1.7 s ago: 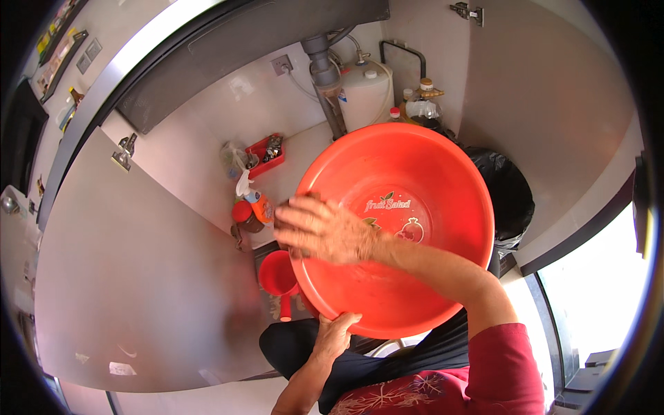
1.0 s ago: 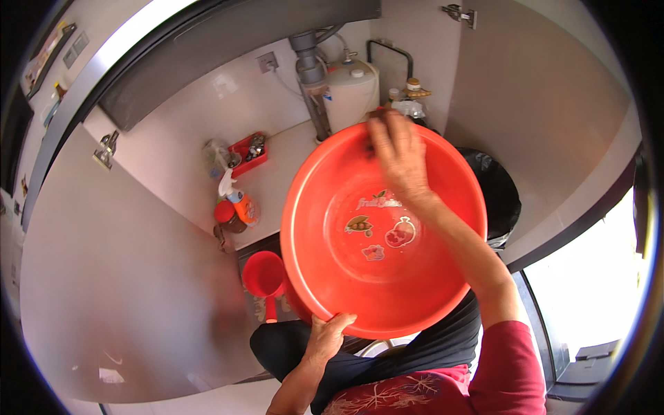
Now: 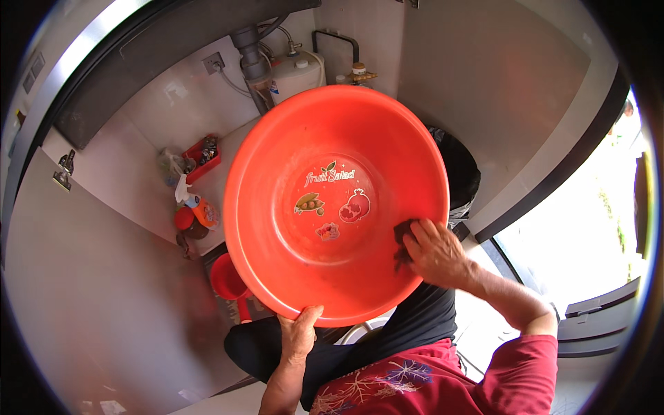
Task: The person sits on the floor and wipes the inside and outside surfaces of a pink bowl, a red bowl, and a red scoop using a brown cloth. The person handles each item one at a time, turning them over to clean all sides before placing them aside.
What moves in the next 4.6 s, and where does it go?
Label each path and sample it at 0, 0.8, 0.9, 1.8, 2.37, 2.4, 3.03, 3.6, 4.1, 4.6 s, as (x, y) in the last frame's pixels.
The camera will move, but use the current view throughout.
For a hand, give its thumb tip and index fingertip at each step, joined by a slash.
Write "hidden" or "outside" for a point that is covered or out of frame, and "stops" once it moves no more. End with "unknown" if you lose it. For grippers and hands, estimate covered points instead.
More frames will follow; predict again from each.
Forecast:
brown cloth: (408, 240) (366, 278) (328, 284) (328, 310) (372, 232) (362, 238) (289, 154) (350, 282) (444, 154) (419, 144)
left hand: (319, 305)/(309, 291) (318, 304)/(306, 284) (320, 303)/(306, 277) (299, 290)/(289, 273) (308, 296)/(294, 272) (308, 297)/(294, 273) (308, 294)/(296, 276) (307, 295)/(297, 273) (299, 293)/(293, 273) (266, 277)/(247, 277)
right hand: (414, 257)/(411, 232) (378, 294)/(371, 275) (344, 304)/(326, 280) (349, 321)/(332, 303) (372, 258)/(372, 233) (363, 269)/(362, 243) (312, 170)/(299, 152) (364, 300)/(360, 283) (428, 168)/(441, 164) (406, 160)/(407, 148)

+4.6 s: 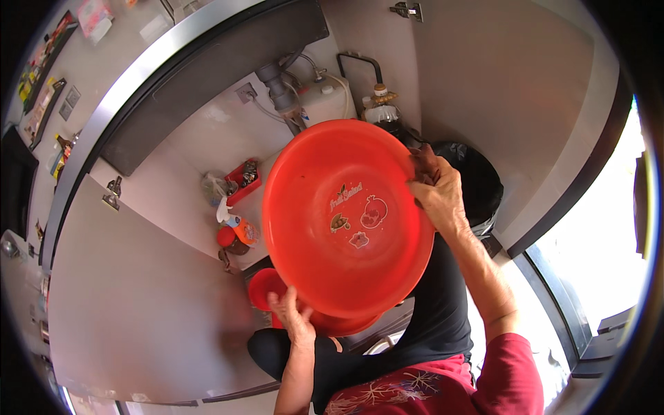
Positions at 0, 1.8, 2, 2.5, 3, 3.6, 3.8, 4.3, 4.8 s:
orange-red basin with fruit print: (348, 218) (289, 245) (297, 252) (311, 254) (298, 258) (296, 252) (297, 249) (299, 245) (326, 258)
brown cloth: (423, 166) (273, 274) (260, 248) (283, 196) (328, 270) (308, 269) (302, 209) (281, 246) (294, 231)
left hand: (291, 290)/(276, 289) (258, 289)/(277, 255) (292, 285)/(283, 263) (309, 296)/(297, 267) (264, 286)/(267, 264) (261, 297)/(259, 272) (266, 307)/(266, 277) (286, 302)/(276, 267) (312, 314)/(308, 286)
right hand: (410, 183)/(414, 170) (297, 297)/(278, 286) (269, 246)/(246, 221) (291, 200)/(287, 183) (334, 268)/(334, 257) (328, 273)/(309, 251) (322, 209)/(303, 186) (302, 254)/(284, 242) (306, 215)/(272, 213)

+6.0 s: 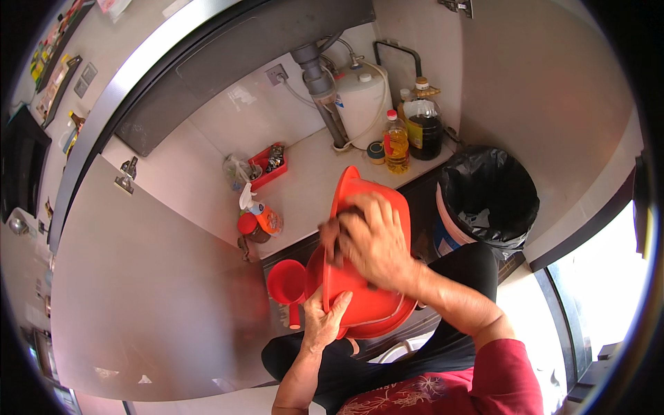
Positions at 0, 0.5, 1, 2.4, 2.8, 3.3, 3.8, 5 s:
orange-red basin with fruit print: (365, 249) (374, 246) (351, 245) (382, 237) (370, 248) (346, 243) (333, 237) (306, 220)
brown cloth: (338, 233) (381, 169) (338, 280) (353, 262) (405, 172) (328, 235) (382, 155) (358, 132)
left hand: (348, 291)/(346, 284) (349, 304)/(346, 296) (333, 294)/(332, 284) (356, 298)/(340, 286) (329, 309)/(319, 299) (324, 295)/(316, 290) (275, 314)/(264, 293) (249, 300)/(266, 274)
right hand: (346, 241)/(346, 216) (390, 176)/(379, 169) (348, 290)/(338, 275) (356, 263)/(343, 249) (407, 179)/(402, 164) (349, 244)/(339, 227) (393, 168)/(382, 163) (370, 141)/(363, 131)

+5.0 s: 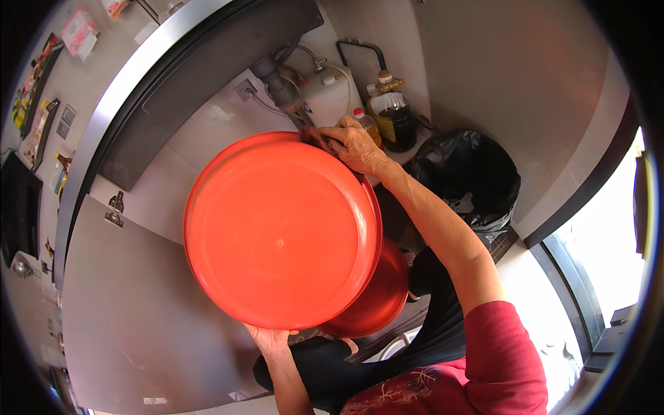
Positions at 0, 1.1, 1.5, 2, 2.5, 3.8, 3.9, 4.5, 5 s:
orange-red basin with fruit print: (282, 230) (281, 234) (262, 225) (301, 234) (294, 242) (284, 267) (284, 268) (315, 187) (305, 195)
brown cloth: (317, 139) (369, 206) (349, 227) (334, 166) (301, 275) (339, 266) (352, 263) (395, 202) (391, 211)
left hand: (238, 312)/(252, 286) (241, 297)/(259, 273) (230, 305)/(245, 276) (274, 308)/(261, 293) (270, 297)/(273, 284) (237, 306)/(252, 283) (242, 300)/(251, 284) (332, 227)/(325, 220) (321, 223)/(321, 217)
right hand: (331, 146)/(322, 138) (372, 206)/(374, 190) (358, 221)/(354, 192) (345, 168)/(331, 149) (311, 290)/(287, 274) (356, 268)/(343, 251) (367, 261)/(360, 251) (399, 188)/(391, 185) (398, 201)/(390, 196)

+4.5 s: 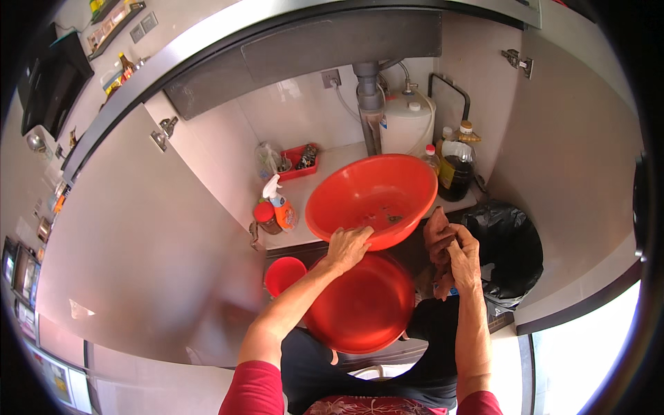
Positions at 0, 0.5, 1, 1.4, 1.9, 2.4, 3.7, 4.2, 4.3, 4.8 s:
orange-red basin with fruit print: (371, 201) (349, 200) (346, 192) stops
plain dark red basin: (360, 303) (360, 303) (360, 303) (360, 303) (357, 301) (353, 295) (343, 186) stops
pale pink basin: hidden hidden hidden hidden hidden hidden (374, 267) (374, 267) (374, 267) (369, 287)
brown cloth: (440, 247) (435, 253) (421, 258) (415, 258) (419, 251) (423, 248) (412, 256) stops
left hand: (368, 243)/(366, 235) (352, 233)/(355, 228) (346, 231)/(347, 229) (334, 231)/(331, 218) (328, 273)/(317, 262) (309, 272)/(301, 272) (318, 215)/(318, 217) (317, 211)/(318, 231) (322, 216)/(317, 234) (330, 279)/(321, 269)
right hand: (449, 236)/(443, 230) (444, 247)/(438, 240) (430, 253)/(426, 247) (427, 256)/(421, 246) (431, 249)/(425, 238) (435, 246)/(430, 237) (425, 260)/(420, 245) stops

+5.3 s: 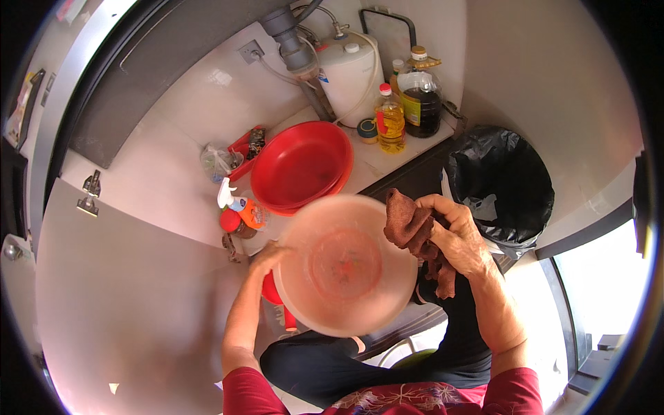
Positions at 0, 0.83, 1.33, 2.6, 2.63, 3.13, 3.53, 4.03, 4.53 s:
pale pink basin: (345, 265) (295, 156) (293, 165) (291, 157) stops
red scoop with handle: (278, 285) (278, 285) (278, 285) (278, 285) (278, 285) (284, 278) (304, 218) (388, 234) (396, 247)
brown cloth: (412, 229) (407, 234) (401, 237) (382, 242) (384, 242) (377, 249) (354, 206) (407, 166) (420, 184)
left hand: (296, 251)/(292, 250) (281, 192)/(287, 194) (284, 199)/(287, 208) (275, 269)/(261, 268) (277, 278)/(262, 278) (299, 305)/(299, 307) (296, 282)/(301, 271) (348, 308)/(343, 267) (370, 305)/(370, 292)
right hand: (425, 224)/(415, 214) (425, 234)/(410, 216) (422, 239)/(406, 219) (394, 238)/(387, 226) (397, 238)/(389, 226) (392, 239)/(380, 227) (370, 223)/(364, 203) (415, 166)/(405, 154) (428, 177)/(417, 166)

